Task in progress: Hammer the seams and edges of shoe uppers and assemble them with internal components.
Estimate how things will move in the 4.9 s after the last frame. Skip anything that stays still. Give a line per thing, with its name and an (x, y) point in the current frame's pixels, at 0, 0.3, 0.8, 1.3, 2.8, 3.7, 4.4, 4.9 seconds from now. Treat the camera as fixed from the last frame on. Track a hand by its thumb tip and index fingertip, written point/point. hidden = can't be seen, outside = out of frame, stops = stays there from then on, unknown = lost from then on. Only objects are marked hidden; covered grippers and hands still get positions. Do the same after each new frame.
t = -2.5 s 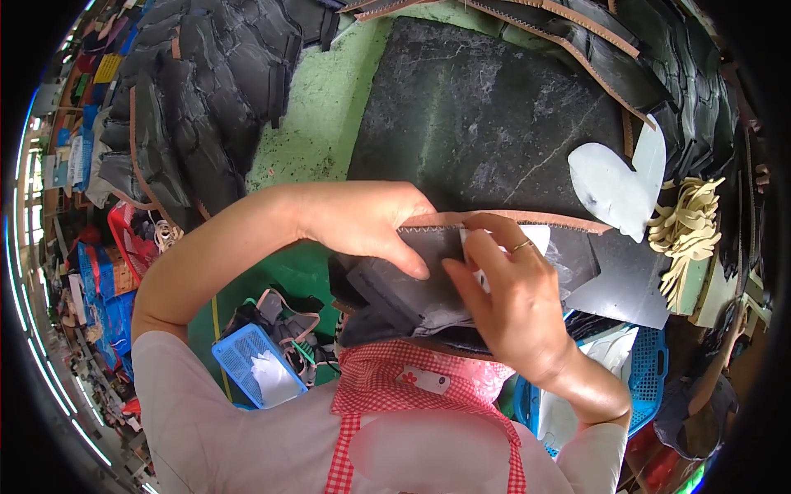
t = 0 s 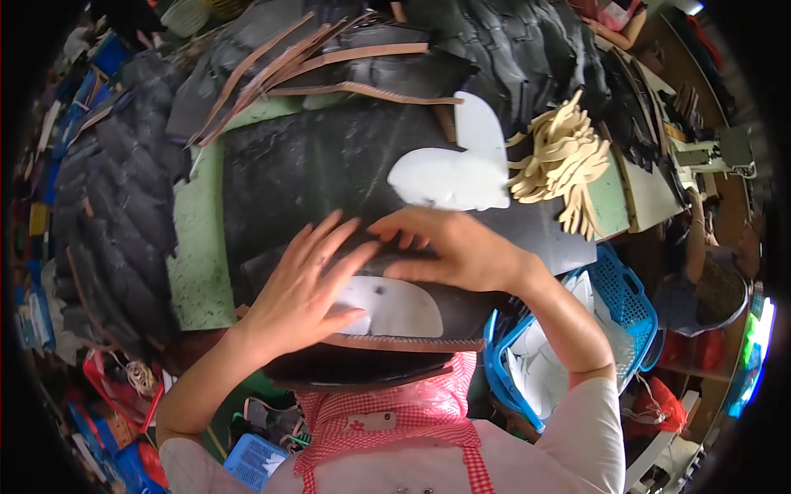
black fur-lined shoe upper with brown trim: (371, 290) (389, 294) (389, 294) (389, 294) (364, 302) (380, 291) (345, 280) (332, 286)
white notched heel stiffener: (377, 308) (382, 312) (382, 312) (382, 312) (382, 312) (409, 292) (359, 292) (373, 299)
beige foam padding strip: hidden hidden hidden (622, 254) (346, 254) (346, 256) (346, 256) (317, 265)
left hand: (356, 310)/(371, 251) (390, 291)/(402, 230) (544, 180)/(561, 158) (526, 188)/(546, 173) (314, 318)/(335, 278) (374, 311)/(375, 286) (334, 324)/(347, 296) (353, 335)/(352, 317)
right hand: (396, 270)/(380, 231) (599, 166)/(588, 143) (576, 188)/(577, 171) (654, 201)/(638, 187) (404, 270)/(406, 258) (415, 352)/(422, 266) (406, 316)/(390, 294) (382, 246)/(364, 223)

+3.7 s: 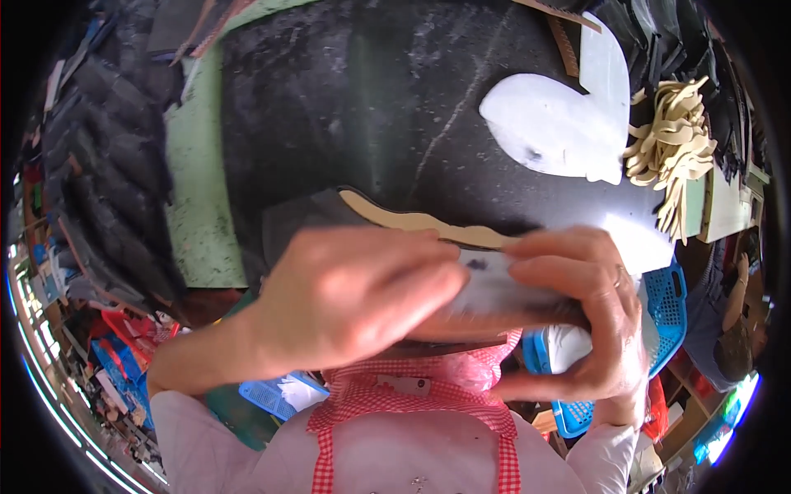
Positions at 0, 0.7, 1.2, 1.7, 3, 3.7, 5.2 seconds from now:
black fur-lined shoe upper with brown trim: (445, 266) (400, 234) (382, 238) (366, 263) (424, 258) (418, 275) (403, 308)
white notched heel stiffener: (488, 284) (416, 262) (431, 268) (431, 268) (431, 268) hidden hidden
beige foam padding strip: (433, 227) (433, 227) (361, 219) hidden hidden hidden hidden
white notched heel stiffener: (550, 127) (550, 127) (550, 127) (550, 127) (550, 127) (550, 127) (697, 200)
white notched heel stiffener: (603, 64) (603, 64) (603, 64) (603, 64) (603, 64) (603, 64) (522, 121)
left hand: (438, 305)/(447, 274) (378, 308)/(401, 275) (398, 311)/(400, 287) (292, 258)/(273, 223) (433, 273)/(470, 203) (418, 316)/(466, 269) (464, 55)/(449, 60)
right hand: (485, 376)/(526, 270) (476, 312)/(464, 285) (461, 208)/(440, 172) (457, 299)/(408, 229) (533, 230)/(536, 174) (511, 254)/(522, 234) (729, 211)/(729, 184)

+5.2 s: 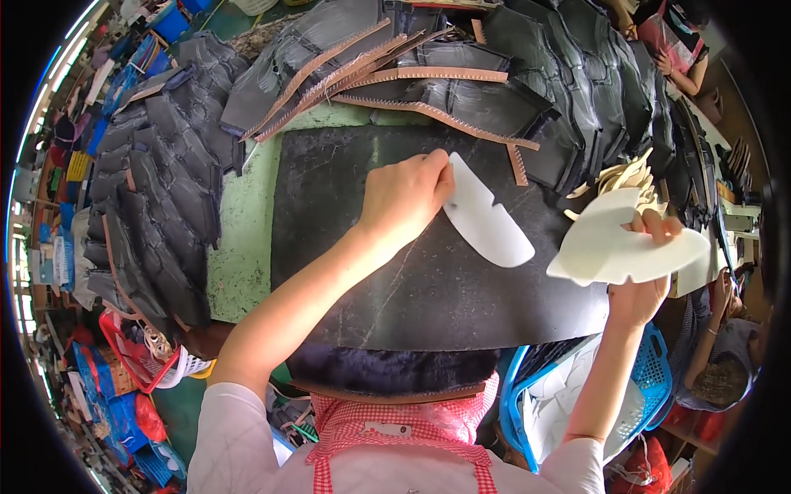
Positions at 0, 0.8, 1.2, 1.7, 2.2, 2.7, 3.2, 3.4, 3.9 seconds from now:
black fur-lined shoe upper with brown trim: (297, 62) (297, 62) (293, 52) (333, 247) (360, 236) (391, 244) (415, 245) (424, 274) (384, 349)
white notched heel stiffener: (630, 256) (686, 225) (598, 226) (599, 216) (460, 279) (395, 277) (403, 277) (392, 323) (376, 370)
white notched heel stiffener: (599, 222) (495, 249) stops
left hand: (447, 172)/(437, 175) (461, 254)/(481, 258) (281, 46)/(270, 16) (317, 184)/(358, 193) (344, 275)/(327, 266) (343, 295)/(358, 271) (372, 335)/(384, 270) (353, 351)/(377, 302) (342, 378)/(374, 352)
right hand: (662, 254)/(664, 232) (698, 229)/(694, 212) (616, 198)/(601, 188) (613, 205)/(597, 186) (504, 264)/(499, 217) (427, 283)/(438, 237) (440, 271)/(453, 226) (485, 300)/(501, 244) (443, 322)/(462, 296)

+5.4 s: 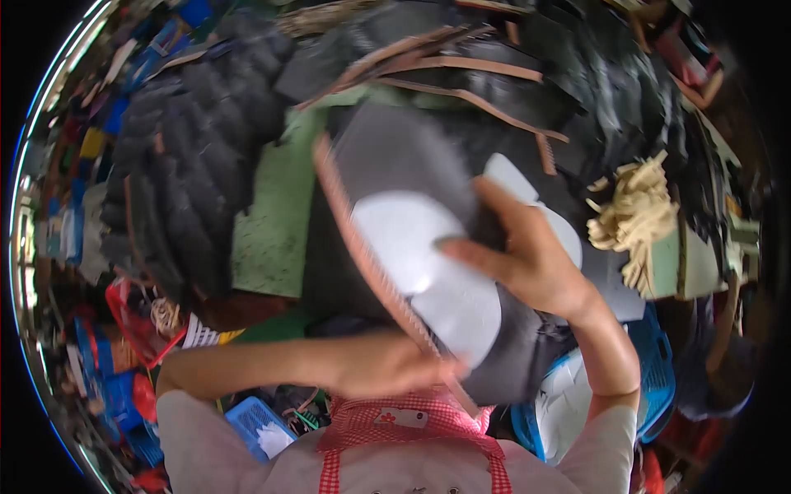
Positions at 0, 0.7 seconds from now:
black fur-lined shoe upper with brown trim: (439, 259) (487, 297)
white notched heel stiffener: (426, 274) (492, 317)
left hand: (439, 361)/(431, 370) (529, 280)/(569, 237)
right hand: (454, 247)/(467, 206) (637, 239)/(636, 222)

